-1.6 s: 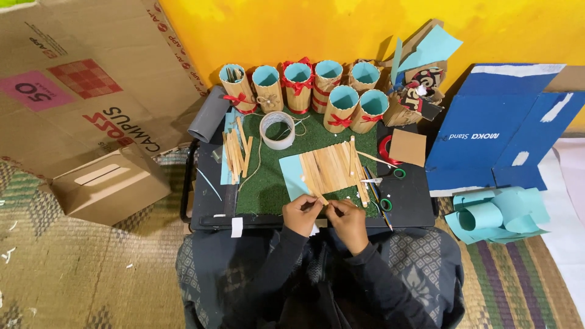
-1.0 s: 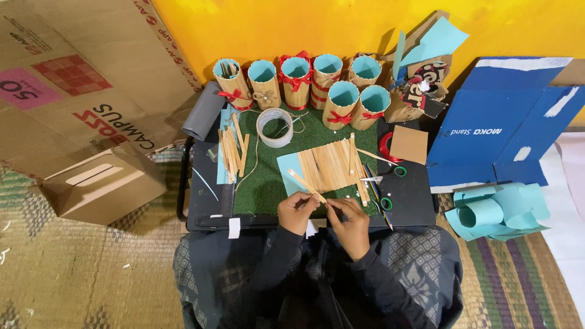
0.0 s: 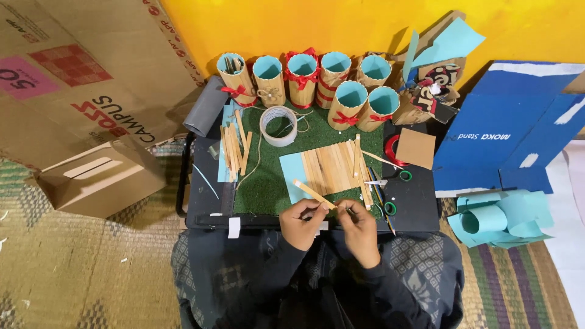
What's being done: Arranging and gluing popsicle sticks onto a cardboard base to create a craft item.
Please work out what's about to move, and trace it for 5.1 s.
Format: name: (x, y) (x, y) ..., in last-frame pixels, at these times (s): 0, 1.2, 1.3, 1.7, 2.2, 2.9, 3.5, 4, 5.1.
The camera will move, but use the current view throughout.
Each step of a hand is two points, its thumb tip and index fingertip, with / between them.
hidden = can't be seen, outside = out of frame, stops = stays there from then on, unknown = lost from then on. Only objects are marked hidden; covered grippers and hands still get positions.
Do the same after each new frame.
wooden popsicle stick: (314, 195) (316, 191) (317, 192) (324, 200) (329, 196) (330, 192) (354, 218) stops
left hand: (326, 206)/(322, 208) (326, 209)/(323, 204) (326, 209)/(324, 204) (326, 219)/(325, 216) (335, 224)/(334, 218) (329, 224)/(329, 222) (320, 226)/(323, 221) (318, 230)/(321, 224) (325, 227)/(323, 228)
right hand: (339, 211)/(337, 215) (340, 215)/(337, 212) (339, 218)/(338, 213) (335, 233)/(332, 228) (338, 227)/(337, 224) (338, 223)/(333, 222) (336, 225)/(336, 223) (333, 227)/(336, 226) (330, 220)/(335, 229)

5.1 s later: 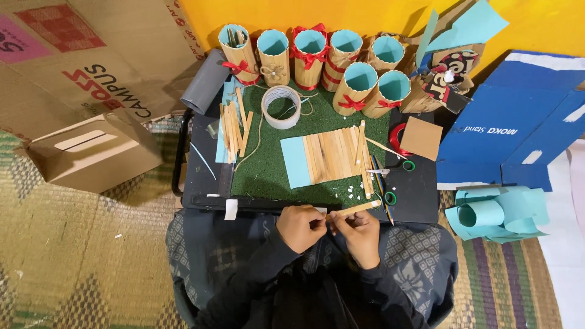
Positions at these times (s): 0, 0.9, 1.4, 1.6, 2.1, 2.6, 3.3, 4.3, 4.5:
wooden popsicle stick: (354, 210) (352, 209) (359, 205) (355, 205) (333, 217) (330, 221) stops
left hand: (326, 218)/(324, 219) (321, 222)/(325, 220) (326, 199)/(330, 195) (326, 189)/(337, 177) (330, 197)/(332, 189) (321, 205)/(323, 200) (320, 206)/(324, 198) (319, 207)/(322, 202) (318, 207)/(321, 202)
right hand: (333, 211)/(337, 221) (334, 214)/(339, 220) (343, 213)/(346, 216) (340, 215)/(343, 219) (332, 233)/(322, 225) (333, 238)/(322, 233) stops

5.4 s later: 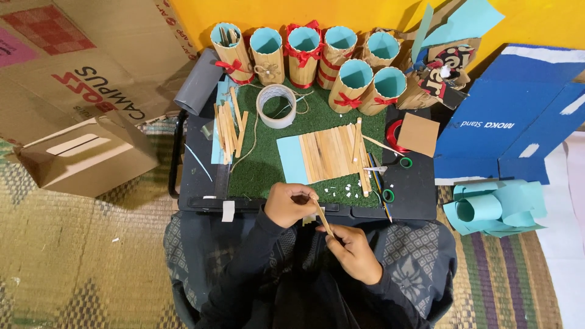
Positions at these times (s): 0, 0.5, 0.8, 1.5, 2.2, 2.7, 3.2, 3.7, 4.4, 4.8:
wooden popsicle stick: (324, 221) (324, 220) (325, 219) (335, 199) (293, 161) (299, 162) stops
left hand: (314, 205)/(316, 199) (313, 205)/(316, 199) (313, 202)/(317, 197) (311, 188)/(318, 179) (291, 155)/(290, 153) (295, 155)/(292, 155) (294, 156)/(292, 156) (294, 155)/(292, 154) (298, 153)/(296, 154) (298, 152)/(294, 155)
right hand: (329, 240)/(319, 231) (329, 240)/(318, 230) (330, 238)/(320, 230) (337, 223)/(334, 205) (318, 178)/(315, 166) stops

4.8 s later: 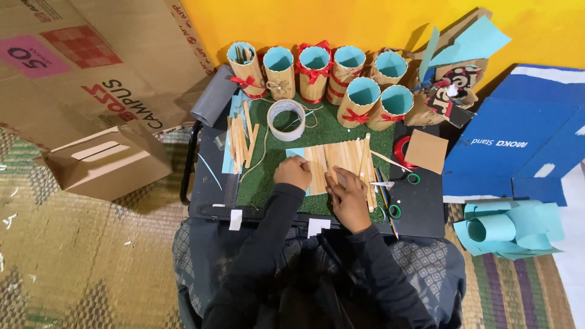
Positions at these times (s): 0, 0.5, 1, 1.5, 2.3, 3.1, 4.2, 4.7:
wooden popsicle stick: (365, 155) (365, 155) (365, 155) (365, 155) (343, 168) (331, 191) (329, 194) (330, 196)
left hand: (307, 163)/(303, 166) (308, 174)/(307, 164) (313, 189)/(310, 162) (313, 166)/(311, 154) (338, 195)/(335, 187) (340, 205)/(334, 202) (340, 207)/(333, 207) (340, 209)/(334, 207)
right hand: (328, 189)/(322, 173) (329, 190)/(322, 174) (328, 188)/(324, 172) (332, 190)/(329, 172) (356, 200)/(356, 190) (346, 219)/(348, 210) (344, 219)/(347, 214) (345, 218)/(346, 215)

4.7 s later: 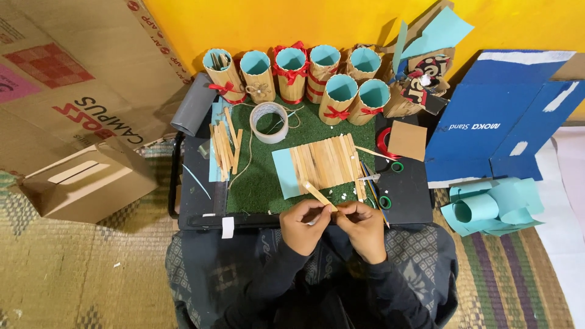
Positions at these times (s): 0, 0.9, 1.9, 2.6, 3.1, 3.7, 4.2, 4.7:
wooden popsicle stick: (319, 196) (318, 197) (317, 195) (312, 185) (322, 204) (301, 206) (304, 209) (306, 213)
left hand: (330, 206)/(325, 206) (330, 206)/(324, 208) (327, 205)/(321, 205) (306, 194)/(307, 190) (308, 209)/(315, 204) (325, 211)/(324, 205) (322, 212)/(326, 207) (323, 214)/(329, 213)
right hand: (336, 215)/(337, 212) (333, 216)/(337, 217) (333, 215)/(339, 217) (353, 189)/(355, 182) (362, 189)/(361, 177) (333, 212)/(337, 203) (327, 217)/(330, 211) (327, 221)/(331, 217)

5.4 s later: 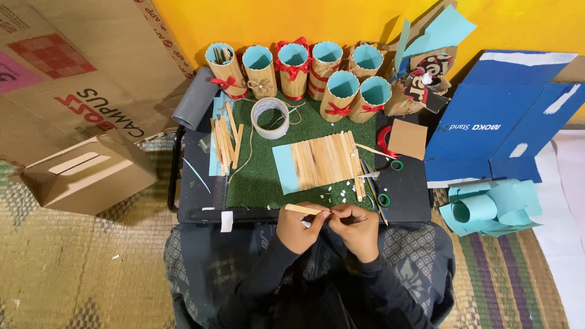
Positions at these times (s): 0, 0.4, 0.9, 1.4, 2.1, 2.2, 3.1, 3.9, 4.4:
wooden popsicle stick: (308, 210) (304, 206) (303, 203) (291, 198) (301, 206) (304, 205) (292, 170) stops
left hand: (324, 212)/(329, 213) (322, 209)/(325, 209) (320, 209)/(323, 208) (306, 197)/(310, 192) (298, 199)/(297, 176) (289, 195)/(284, 177) (288, 171)/(287, 170) (290, 174)/(290, 174) (290, 172)/(290, 174)
right hand: (328, 216)/(332, 216) (333, 215)/(334, 210) (333, 214)/(334, 209) (370, 189)/(364, 183) (305, 218)/(303, 220) (308, 216)/(306, 219) (323, 179)/(328, 174) stops

